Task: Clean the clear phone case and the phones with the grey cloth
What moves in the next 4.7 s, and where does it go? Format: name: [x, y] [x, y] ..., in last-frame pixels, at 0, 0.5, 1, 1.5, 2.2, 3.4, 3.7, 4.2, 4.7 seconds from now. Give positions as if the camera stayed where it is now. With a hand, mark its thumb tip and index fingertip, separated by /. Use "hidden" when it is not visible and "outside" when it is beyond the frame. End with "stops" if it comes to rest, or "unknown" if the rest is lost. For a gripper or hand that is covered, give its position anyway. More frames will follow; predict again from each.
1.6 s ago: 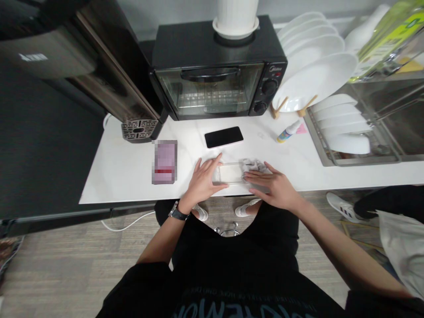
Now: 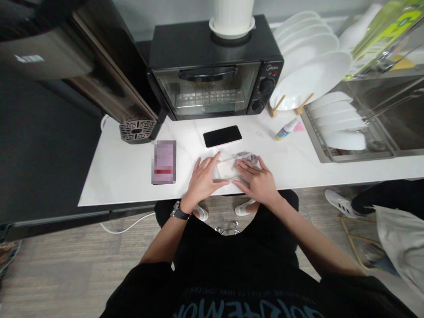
grey cloth: [245, 163] [247, 163] [253, 163] [246, 162] [253, 163] [255, 165] [226, 168] [248, 166] [246, 161]
left hand: [227, 181]/[221, 152] [227, 181]/[221, 152] [228, 182]/[220, 151] [227, 181]/[220, 152] [227, 181]/[221, 152] [227, 180]/[222, 153] [224, 179]/[221, 154] [228, 180]/[220, 154] [223, 174]/[220, 167]
right hand: [232, 180]/[231, 165] [237, 181]/[235, 167] [244, 179]/[242, 167] [242, 178]/[236, 165] [244, 182]/[240, 168] [249, 178]/[242, 169] [223, 186]/[217, 181] [256, 170]/[241, 166] [249, 160]/[248, 159]

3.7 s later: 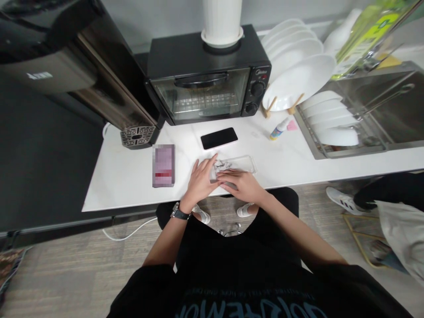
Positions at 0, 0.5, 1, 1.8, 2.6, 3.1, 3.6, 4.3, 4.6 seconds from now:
grey cloth: [224, 169] [245, 165] [243, 161] [226, 177] [224, 176] [226, 174] [231, 170] [243, 169] [217, 181]
left hand: [223, 179]/[219, 155] [227, 180]/[218, 155] [222, 174]/[219, 167] [221, 179]/[225, 180] [220, 178]/[225, 180] [221, 178]/[225, 179] [222, 178]/[226, 178] [222, 181]/[231, 174] [221, 180]/[223, 183]
right hand: [221, 186]/[215, 181] [253, 169]/[239, 166] [245, 159]/[245, 159] [226, 183]/[215, 169] [229, 182]/[219, 168] [230, 184]/[220, 166] [232, 182]/[226, 163] [234, 184]/[245, 157] [216, 201]/[216, 173]

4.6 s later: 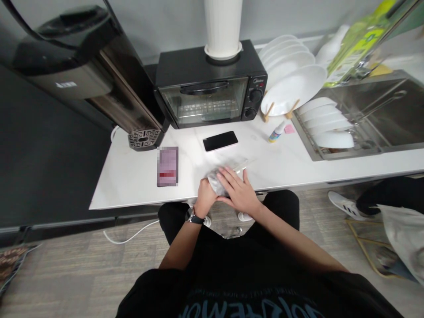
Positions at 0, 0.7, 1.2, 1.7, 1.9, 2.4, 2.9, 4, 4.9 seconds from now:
grey cloth: [218, 180] [241, 165] [242, 166] [239, 168] [221, 179] [217, 178] [219, 180] [223, 180] [219, 180]
left hand: [222, 180]/[223, 184] [225, 179]/[230, 174] [225, 179]/[230, 174] [225, 179]/[230, 176] [222, 179]/[222, 187] [221, 179]/[224, 182] [222, 181]/[222, 189] stops
right hand: [216, 200]/[217, 173] [232, 179]/[242, 155] [230, 179]/[238, 158] [228, 180]/[238, 156] [215, 196]/[218, 171] [216, 195]/[219, 168] [218, 195]/[220, 172] [217, 195]/[221, 170] [213, 199]/[218, 172]

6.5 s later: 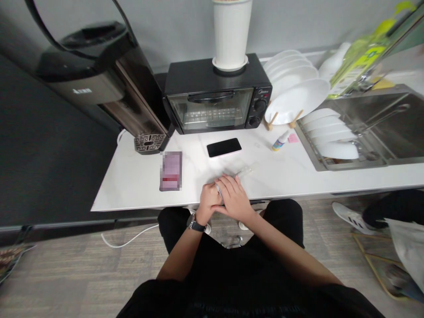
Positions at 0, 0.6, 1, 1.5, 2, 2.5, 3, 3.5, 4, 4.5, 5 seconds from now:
clear phone case: [236, 176] [235, 176] [235, 176] [235, 176] [237, 176] [237, 176] [221, 174] [235, 163] [238, 171] [237, 173] [235, 175]
grey cloth: [221, 187] [229, 183] [222, 186] [221, 188] [223, 186] [225, 186] [229, 175] [242, 172] [247, 168] [253, 162] [252, 161]
left hand: [224, 185]/[224, 193] [224, 185]/[228, 186] [222, 185]/[226, 189] [223, 185]/[227, 188] [223, 185]/[226, 191] [223, 185]/[226, 190] [221, 174]/[212, 172] [232, 171]/[232, 169] [233, 176]/[237, 171] [233, 180]/[235, 179] [233, 182]/[235, 187]
right hand: [210, 206]/[214, 181] [220, 196]/[225, 173] [213, 204]/[218, 180] [214, 204]/[218, 180] [214, 201]/[219, 179] [216, 198]/[220, 177] [233, 178]/[227, 169] [247, 171]/[242, 177] unknown

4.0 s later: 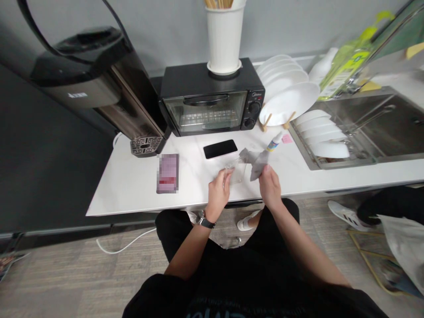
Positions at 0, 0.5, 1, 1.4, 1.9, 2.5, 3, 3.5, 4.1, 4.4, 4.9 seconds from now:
clear phone case: [235, 171] [234, 174] [232, 176] [233, 175] [237, 177] [237, 175] [233, 175] [239, 170] [241, 175] [241, 175] [243, 178]
grey cloth: [243, 168] [249, 163] [247, 162] [247, 164] [251, 166] [251, 166] [245, 169] [245, 171] [246, 174] [245, 175] [249, 176]
left hand: [230, 176]/[233, 172] [229, 181]/[232, 180] [230, 182]/[232, 188] [231, 183]/[233, 188] [232, 183]/[235, 188] [233, 183]/[233, 189] [233, 183]/[232, 192] [233, 183]/[234, 189] [235, 184]/[237, 188] [235, 184]/[238, 188] [238, 184]/[242, 187]

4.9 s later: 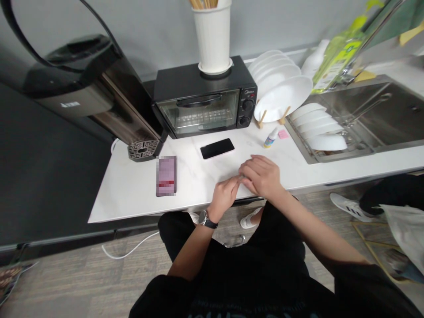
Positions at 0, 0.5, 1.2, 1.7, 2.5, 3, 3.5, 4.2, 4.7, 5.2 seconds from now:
grey cloth: [245, 175] [255, 168] [250, 164] [247, 161] [259, 163] [253, 170] [257, 168] [264, 164] [244, 176] [232, 187]
left hand: [236, 183]/[239, 186] [236, 183]/[237, 190] [236, 183]/[236, 188] [235, 184]/[234, 189] [239, 183]/[240, 181] [228, 181]/[227, 179] [230, 183]/[230, 183] [231, 184]/[231, 184] stops
right hand: [234, 181]/[235, 181] [230, 184]/[230, 183] [233, 172]/[231, 178] [225, 178]/[226, 182] [263, 164]/[261, 152] [249, 176]/[251, 167] unknown

